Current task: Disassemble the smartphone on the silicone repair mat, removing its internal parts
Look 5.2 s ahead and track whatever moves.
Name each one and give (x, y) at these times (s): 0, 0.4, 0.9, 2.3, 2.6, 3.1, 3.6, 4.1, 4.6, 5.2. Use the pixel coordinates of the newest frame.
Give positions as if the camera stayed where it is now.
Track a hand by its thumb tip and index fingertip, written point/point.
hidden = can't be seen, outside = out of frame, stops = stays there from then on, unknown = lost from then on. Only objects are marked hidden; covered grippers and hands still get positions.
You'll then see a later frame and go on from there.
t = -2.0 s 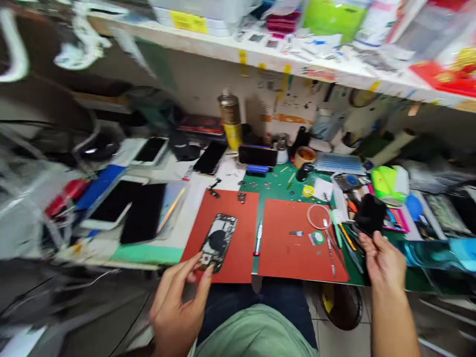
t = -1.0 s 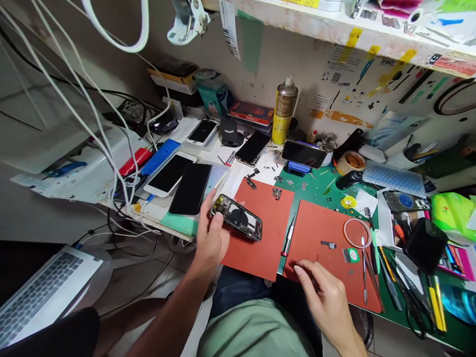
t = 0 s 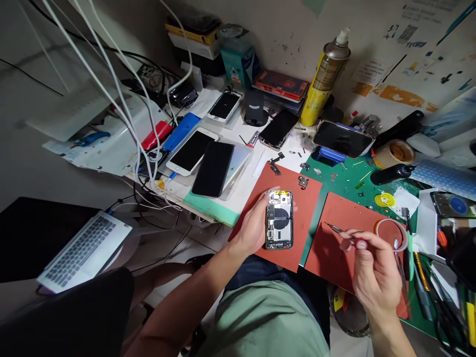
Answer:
opened smartphone chassis: (279, 219) (285, 220) (295, 228) (302, 224) (301, 224) (301, 220) (303, 218) (303, 220) (301, 220) (303, 216)
silver screwdriver with red cap: (347, 235) (377, 285) (357, 272) (324, 259) (323, 258) (300, 243) (303, 244) (307, 246) (311, 247) (339, 254)
left hand: (271, 192)/(280, 187) (280, 202)/(279, 190) (288, 226)/(290, 204) (294, 252)/(293, 230) (292, 251)/(292, 230) (290, 248)/(291, 229) (283, 244)/(294, 231) (290, 248)/(295, 230) (290, 249)/(293, 230) (297, 247)/(303, 241)
right hand: (356, 245)/(350, 235) (422, 268)/(393, 261) (361, 270)/(374, 260) (317, 256)/(328, 246) (313, 252)/(321, 245) (306, 252)/(296, 250) (301, 248)/(296, 239) (308, 252)/(303, 244) (308, 255)/(307, 247) (342, 252)/(355, 253)

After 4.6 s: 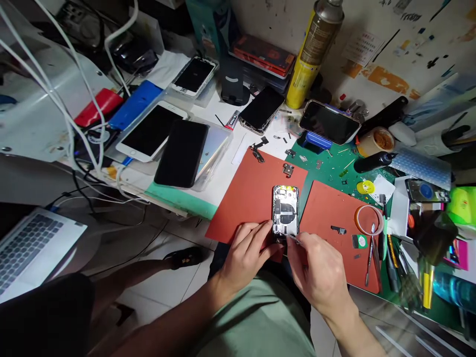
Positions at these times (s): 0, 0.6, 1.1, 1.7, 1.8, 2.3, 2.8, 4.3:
silver screwdriver with red cap: (295, 239) (322, 243) (381, 275) (395, 288) (392, 287) (314, 254) (303, 246) hidden
left hand: (273, 241)/(276, 222) (280, 239)/(287, 233) (317, 226)/(317, 233) (313, 223)/(320, 223) (299, 223)/(307, 221) (276, 242)/(281, 221) (272, 240)/(282, 220) (271, 239)/(279, 218)
right hand: (292, 247)/(291, 240) (325, 242)/(338, 242) (380, 270)/(397, 276) (390, 281)/(412, 288) (383, 279)/(407, 286) (304, 254)/(309, 247) (295, 247)/(298, 239) (281, 243)/(276, 240)

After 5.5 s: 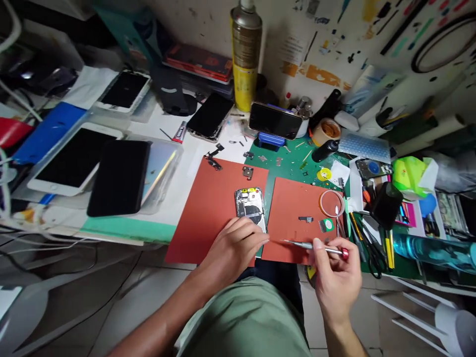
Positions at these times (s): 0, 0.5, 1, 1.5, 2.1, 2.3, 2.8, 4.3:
silver screwdriver with red cap: (318, 247) (348, 270) (353, 271) (352, 273) (350, 275) (344, 273) (203, 267) (221, 247)
left hand: (262, 238)/(269, 242) (287, 220)/(292, 218) (287, 221)/(296, 216) (284, 223)/(296, 216) (281, 224)/(294, 219) (262, 227)/(280, 219) (198, 256)/(221, 269) (227, 243)/(231, 254)
right hand: (315, 242)/(328, 247) (346, 264)/(359, 272) (350, 264)/(363, 272) (350, 267)/(362, 274) (346, 269)/(361, 276) (344, 270)/(358, 276) (259, 264)/(255, 261) (248, 240)/(247, 240)

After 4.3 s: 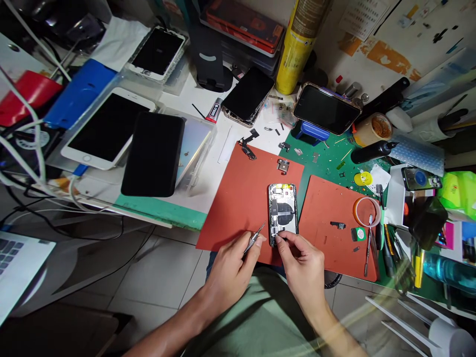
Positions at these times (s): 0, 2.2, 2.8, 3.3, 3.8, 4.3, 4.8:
metal tweezers: (374, 253) (413, 302) (330, 264) (319, 249) (316, 247) stops
left hand: (260, 240)/(261, 250) (260, 241)/(255, 235) (268, 237)/(257, 253) (266, 239)/(261, 253) (265, 239)/(262, 253) (265, 241)/(269, 249) (264, 243)/(273, 245)
right hand: (279, 239)/(276, 237) (410, 304)/(416, 306) (311, 259)/(313, 255) (303, 247)/(305, 243) (303, 245)/(304, 242) stops

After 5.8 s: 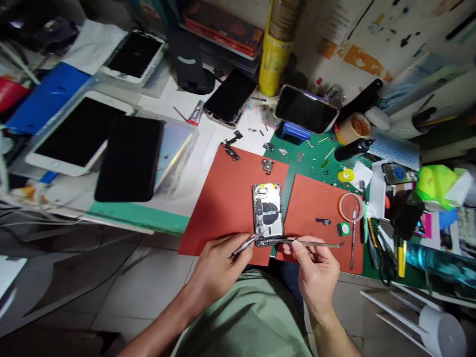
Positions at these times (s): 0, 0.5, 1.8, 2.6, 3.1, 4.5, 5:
silver screwdriver with red cap: (244, 246) (244, 243) (229, 244) (273, 291) (329, 267) (274, 257) (269, 250)
metal tweezers: (305, 243) (343, 217) (366, 247) (361, 249) stops
left hand: (251, 243)/(257, 243) (254, 242)/(254, 240) (233, 246)/(235, 244) (265, 293)/(275, 298) (258, 267)/(264, 248) (255, 244)/(266, 230) (252, 239)/(265, 228)
right hand: (298, 243)/(299, 241) (338, 213)/(339, 215) (363, 259)/(361, 251) (282, 300)/(282, 292) (320, 270)/(335, 264) (275, 265)/(272, 257) (273, 263)/(265, 266)

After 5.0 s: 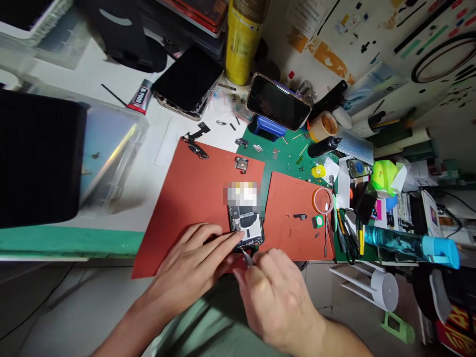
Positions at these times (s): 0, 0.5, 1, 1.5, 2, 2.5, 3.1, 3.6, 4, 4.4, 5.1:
silver screwdriver with red cap: (248, 260) (252, 262) (252, 262) (258, 263) (281, 257) (340, 283) (353, 283) (345, 286) (345, 288) (346, 291) (345, 298)
left hand: (227, 248)/(242, 234) (232, 250)/(244, 235) (230, 251)/(245, 235) (228, 251)/(245, 237) (241, 259)/(247, 258) (273, 243)/(284, 240) (287, 231)/(292, 224) (285, 230)/(289, 233) (282, 230)/(286, 236) (285, 225)/(287, 233) (277, 239)/(290, 233)
right hand: (252, 274)/(244, 278) (252, 276)/(248, 279) (254, 272)/(248, 273) (255, 269)/(254, 266) (281, 255)/(294, 254) (337, 275)/(351, 285) (350, 273)/(363, 283) (342, 276)/(355, 285) (337, 280)/(351, 288) (345, 282)/(354, 292) (338, 290)/(351, 296)

